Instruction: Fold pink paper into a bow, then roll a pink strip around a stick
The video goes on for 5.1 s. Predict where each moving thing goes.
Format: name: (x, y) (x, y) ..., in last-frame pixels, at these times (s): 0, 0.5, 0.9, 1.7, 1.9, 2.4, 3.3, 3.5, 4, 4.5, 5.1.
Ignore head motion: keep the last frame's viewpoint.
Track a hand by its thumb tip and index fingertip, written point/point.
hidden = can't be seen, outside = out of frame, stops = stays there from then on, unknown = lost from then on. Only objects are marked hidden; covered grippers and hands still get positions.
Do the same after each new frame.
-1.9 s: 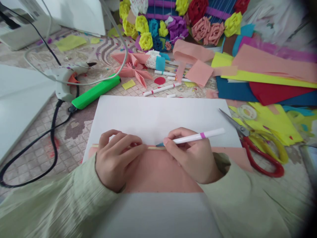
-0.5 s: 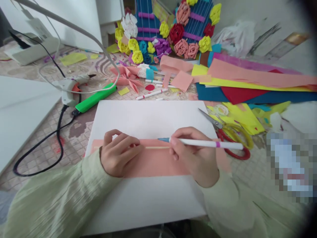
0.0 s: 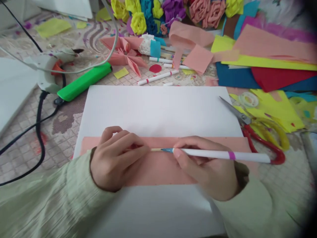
pink paper strip: (163, 164) (163, 164) (163, 164) (163, 164) (163, 164) (163, 164) (168, 153) (175, 155) (193, 154) (195, 156) (195, 157)
thin wooden stick: (151, 150) (150, 150) (150, 150) (150, 150) (151, 150) (150, 150) (143, 174) (134, 167) (145, 149) stops
white marker with purple band: (214, 155) (211, 154) (211, 154) (236, 151) (252, 148) hidden (281, 182) (310, 187) outside outside outside
left hand: (141, 149)/(150, 153) (142, 151)/(150, 155) (143, 150)/(149, 154) (143, 150)/(150, 155) (143, 150)/(151, 154) (142, 149)/(149, 152) (130, 171)/(139, 177) (123, 166)/(130, 169) (138, 152)/(142, 151) (139, 151)/(146, 151) (140, 150)/(145, 151)
right hand: (176, 151)/(175, 153) (174, 151)/(172, 151) (174, 152)/(172, 153) (195, 144)/(195, 143) (214, 138)/(213, 140) unknown

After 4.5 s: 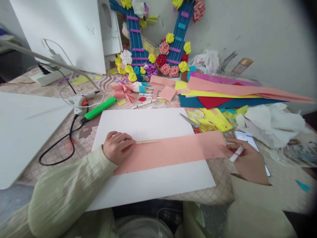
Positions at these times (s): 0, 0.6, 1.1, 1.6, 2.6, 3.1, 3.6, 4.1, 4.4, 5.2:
pink paper strip: (169, 151) (169, 151) (169, 151) (170, 152) (158, 152) stops
thin wooden stick: (137, 142) (137, 142) (136, 143) (136, 143) (134, 143) (135, 143) (134, 143) (135, 143) (135, 143) (125, 143)
white marker with purple band: (237, 153) (236, 153) (236, 153) (234, 153) hidden (161, 127) (158, 131) (158, 131) (158, 131) (169, 124)
left hand: (132, 143)/(136, 144) (132, 143)/(135, 144) (132, 143)/(135, 145) (132, 143)/(135, 145) (131, 143)/(135, 145) (131, 143)/(135, 145) (131, 142)/(135, 145) (131, 142)/(135, 145) (131, 142)/(135, 145) (120, 145)/(125, 145)

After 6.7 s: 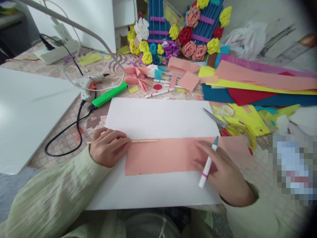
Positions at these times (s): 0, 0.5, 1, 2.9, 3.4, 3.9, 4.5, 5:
white marker with purple band: (209, 162) (215, 164) (215, 164) hidden (172, 124) (165, 131) (165, 130) (180, 123)

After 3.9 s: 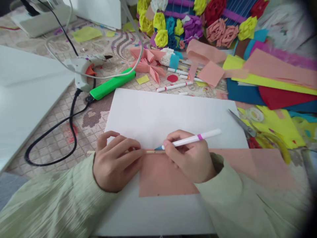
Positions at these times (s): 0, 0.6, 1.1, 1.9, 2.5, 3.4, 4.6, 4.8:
thin wooden stick: (146, 152) (146, 152) (145, 152) (142, 188) (147, 206) stops
white marker with purple band: (188, 140) (188, 139) (226, 137) outside outside outside (201, 210) (200, 208)
left hand: (142, 153)/(147, 154) (142, 152)/(147, 155) (141, 152)/(146, 155) (132, 190)/(140, 191) (137, 208)/(147, 209) (139, 207)/(147, 209) stops
right hand: (165, 145)/(167, 149) (165, 143)/(167, 147) (192, 130)/(192, 136) outside/(271, 211) (268, 232)/(238, 206) (267, 237)/(240, 207) (170, 202)/(172, 206) (170, 202)/(172, 206)

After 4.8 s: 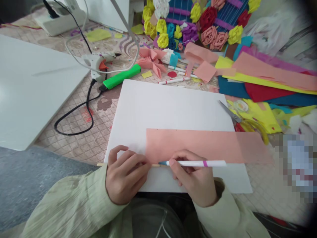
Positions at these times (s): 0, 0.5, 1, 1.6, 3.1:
thin wooden stick: (151, 165) (152, 166) (151, 166) (151, 165) (150, 175)
white marker with purple band: (193, 163) (193, 162) (192, 162) (196, 162) (284, 193)
left hand: (146, 165)/(151, 169) (146, 165)/(151, 169) (146, 166)/(151, 169) (145, 166)/(151, 169) (144, 176)/(152, 176)
right hand: (170, 161)/(172, 166) (171, 161)/(172, 166) (171, 160)/(173, 166) (173, 158)/(175, 164) (249, 175)/(247, 174)

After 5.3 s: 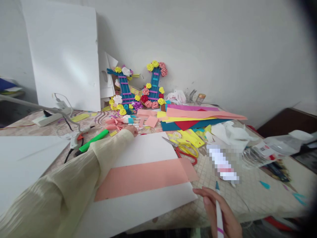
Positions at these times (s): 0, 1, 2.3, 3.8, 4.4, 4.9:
pink paper strip: (148, 177) (148, 177) (148, 177) (148, 177) (125, 204) (130, 207)
white marker with purple band: (219, 213) (212, 174) hidden hidden hidden hidden
red and yellow scissors: (181, 149) (181, 149) (181, 149) (206, 222) (197, 233) (213, 226)
left hand: (139, 133)/(138, 130) (153, 165)/(158, 161) (115, 134)/(115, 134) unknown
right hand: (205, 203)/(201, 193) (193, 161)/(189, 169) (191, 152)/(190, 150) (191, 215)/(196, 224) (183, 232)/(187, 232) (190, 218)/(199, 220)

